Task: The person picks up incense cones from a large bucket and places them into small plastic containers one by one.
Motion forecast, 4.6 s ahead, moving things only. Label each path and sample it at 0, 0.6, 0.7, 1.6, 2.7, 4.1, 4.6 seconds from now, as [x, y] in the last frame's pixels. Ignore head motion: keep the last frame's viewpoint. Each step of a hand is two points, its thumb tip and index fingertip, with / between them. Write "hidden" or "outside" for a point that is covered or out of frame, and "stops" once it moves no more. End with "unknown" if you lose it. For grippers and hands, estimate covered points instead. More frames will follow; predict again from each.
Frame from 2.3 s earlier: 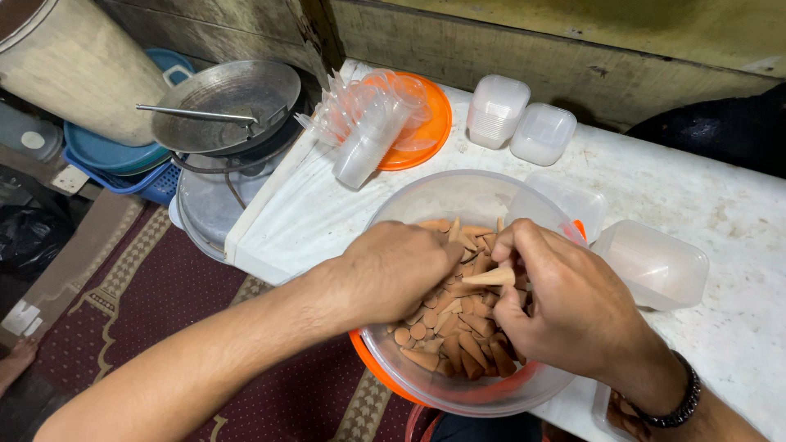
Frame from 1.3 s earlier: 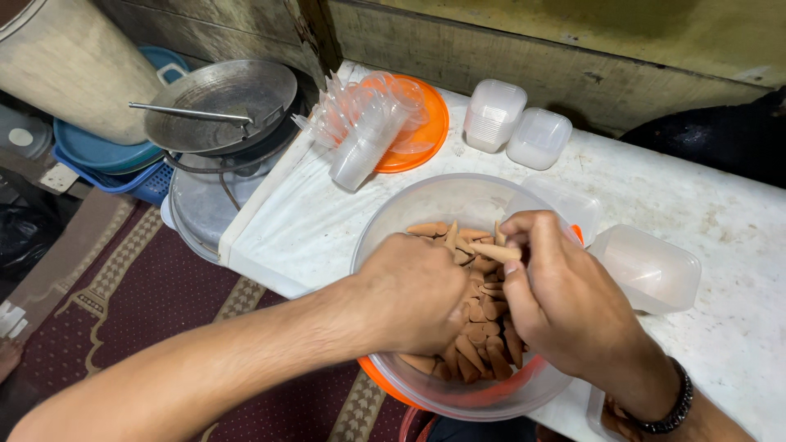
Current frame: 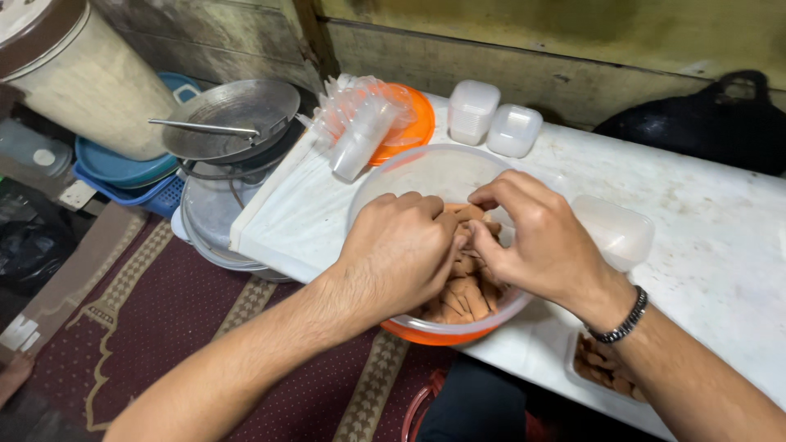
tan incense cone: [488, 228] [692, 345] [674, 358] hidden hidden hidden hidden
left hand: [452, 236]/[439, 237] [640, 344]/[646, 324] [618, 326]/[626, 305] [611, 337]/[617, 316] [605, 344]/[622, 345] [616, 364]/[631, 352] [616, 363]/[627, 346]
right hand: [479, 226]/[470, 204] [700, 358]/[698, 334] [680, 373]/[674, 347] [612, 374]/[625, 371] [635, 386]/[619, 364] [666, 373]/[647, 356] [667, 374]/[649, 354]

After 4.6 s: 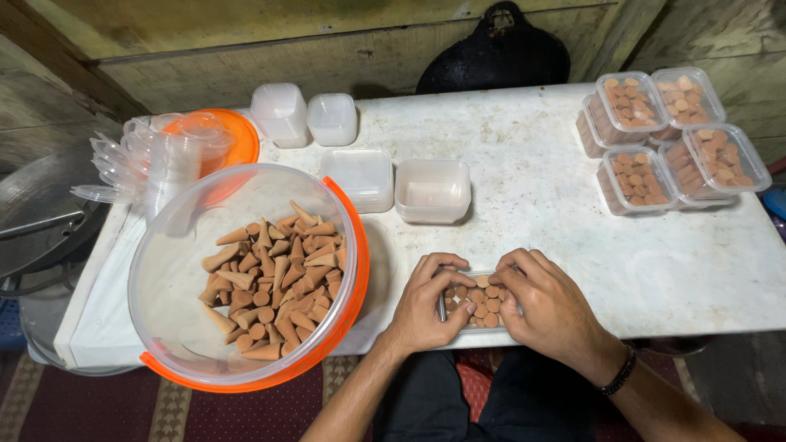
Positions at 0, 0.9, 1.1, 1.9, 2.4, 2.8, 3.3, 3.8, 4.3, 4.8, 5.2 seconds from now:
left hand: [471, 305]/[473, 285] [459, 293]/[466, 281] [459, 293]/[465, 284] [195, 274]/[204, 254] [224, 276]/[235, 266] [223, 283]/[243, 263] [226, 310]/[234, 304] [237, 305]/[241, 311] [226, 307]/[232, 313] [238, 275]/[241, 264] [218, 293]/[226, 285]
right hand: [513, 293]/[496, 283] [516, 293]/[500, 286] [521, 284]/[500, 274] [291, 239]/[257, 245] [282, 238]/[248, 246] [290, 235]/[263, 242] [290, 239]/[268, 245] [288, 242]/[263, 249] [287, 242]/[262, 248] [277, 278]/[280, 252] [291, 267]/[291, 248]

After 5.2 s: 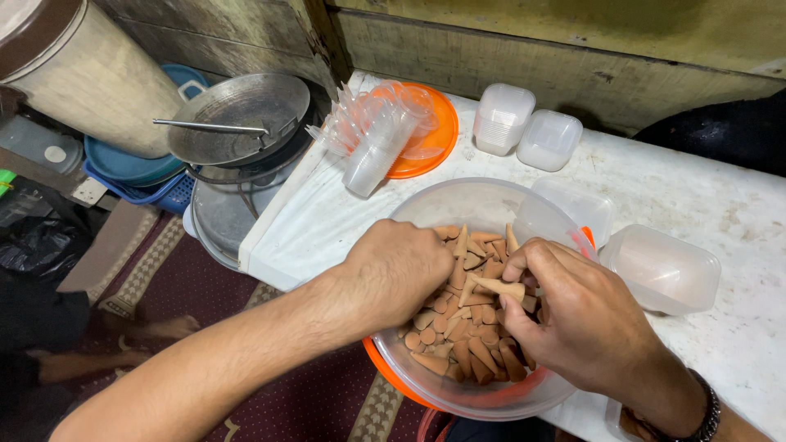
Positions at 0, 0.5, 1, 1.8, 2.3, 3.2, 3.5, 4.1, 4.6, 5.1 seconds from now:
tan incense cone: [501, 287] [501, 288] [503, 289] [643, 335] outside [662, 406] hidden hidden hidden hidden
reddish-brown incense cone: hidden hidden hidden [531, 315] outside [651, 375] [651, 378] [647, 377] [653, 385] [671, 408]
left hand: [416, 286]/[422, 281] [429, 332]/[440, 291] [440, 296]/[419, 284] [540, 335]/[514, 313] outside [648, 376]/[658, 370] [644, 376]/[655, 372] [632, 373]/[644, 371] [638, 383]/[641, 376] [650, 400]/[653, 386]
right hand: [509, 302]/[520, 284] [509, 301]/[521, 285] [511, 300]/[521, 283] [648, 339]/[654, 333] outside [666, 418]/[662, 398] [653, 417]/[650, 400] [652, 411]/[650, 397] [707, 425]/[699, 401] [676, 422]/[653, 401]

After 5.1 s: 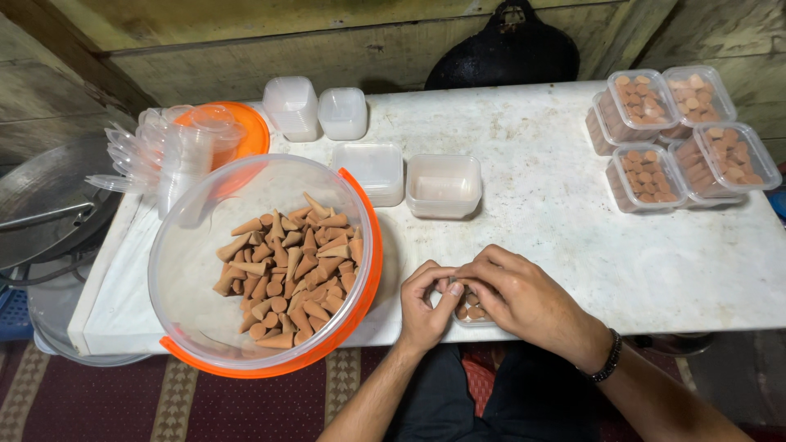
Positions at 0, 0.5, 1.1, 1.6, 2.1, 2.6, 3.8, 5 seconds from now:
reddish-brown incense cone: [475, 281] [489, 293] hidden hidden hidden hidden hidden hidden
right hand: [471, 288]/[455, 281] [489, 300]/[485, 291] [474, 305]/[471, 305] [472, 310]/[476, 310] [482, 314]/[484, 312] [475, 308]/[471, 307] [469, 307]/[469, 305] [490, 302]/[475, 293]

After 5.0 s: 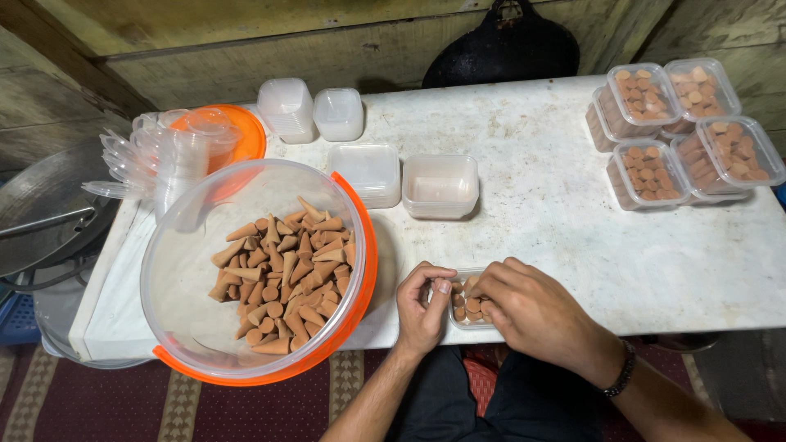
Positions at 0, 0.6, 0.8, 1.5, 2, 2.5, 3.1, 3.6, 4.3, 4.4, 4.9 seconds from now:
left hand: [448, 281]/[456, 277] [444, 278]/[453, 273] [457, 298]/[465, 292] [189, 259]/[203, 256] [229, 228]/[246, 220] [285, 242]/[293, 242] [286, 254]/[290, 246] [308, 243]/[301, 233] [272, 251]/[269, 245] [269, 255]/[260, 245] [261, 266]/[258, 259]
right hand: [488, 305]/[473, 296] [511, 299]/[504, 292] [507, 292]/[498, 281] [271, 232]/[252, 228] [302, 200]/[248, 195] [299, 203]/[251, 196] [289, 200]/[247, 196] [292, 199]/[246, 195] [291, 201]/[252, 196] [295, 201]/[254, 195] [300, 191]/[256, 179]

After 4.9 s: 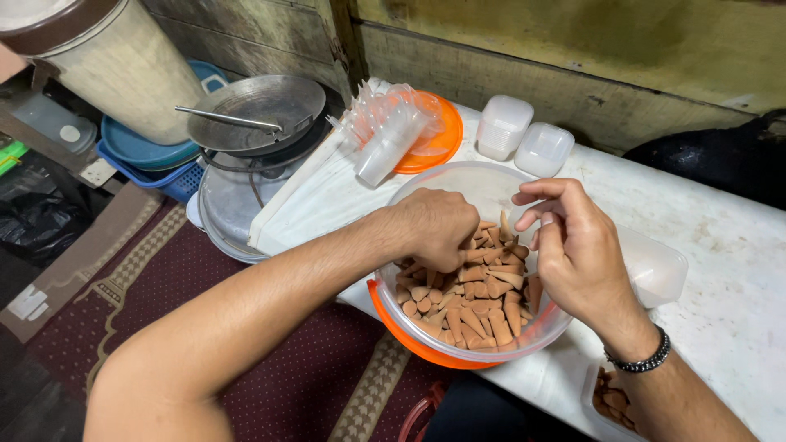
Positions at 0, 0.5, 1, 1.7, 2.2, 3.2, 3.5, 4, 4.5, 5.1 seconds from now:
reddish-brown incense cone: hidden hidden [474, 231] [677, 322] [704, 402] hidden hidden hidden hidden hidden
left hand: [459, 257]/[453, 249] [457, 229]/[449, 223] [455, 233]/[454, 222] [638, 328]/[656, 290] [603, 343]/[619, 334] [592, 342]/[604, 332] [594, 342]/[606, 332] [594, 342]/[606, 332] [596, 344]/[608, 334] [599, 347]/[610, 336]
right hand: [552, 217]/[523, 189] [529, 222]/[506, 198] [503, 251]/[487, 211] [682, 329]/[695, 318] [714, 419]/[720, 378] [631, 380]/[623, 375] [621, 382]/[620, 385] [617, 382]/[618, 386] [619, 380]/[624, 383] [614, 389]/[618, 395]

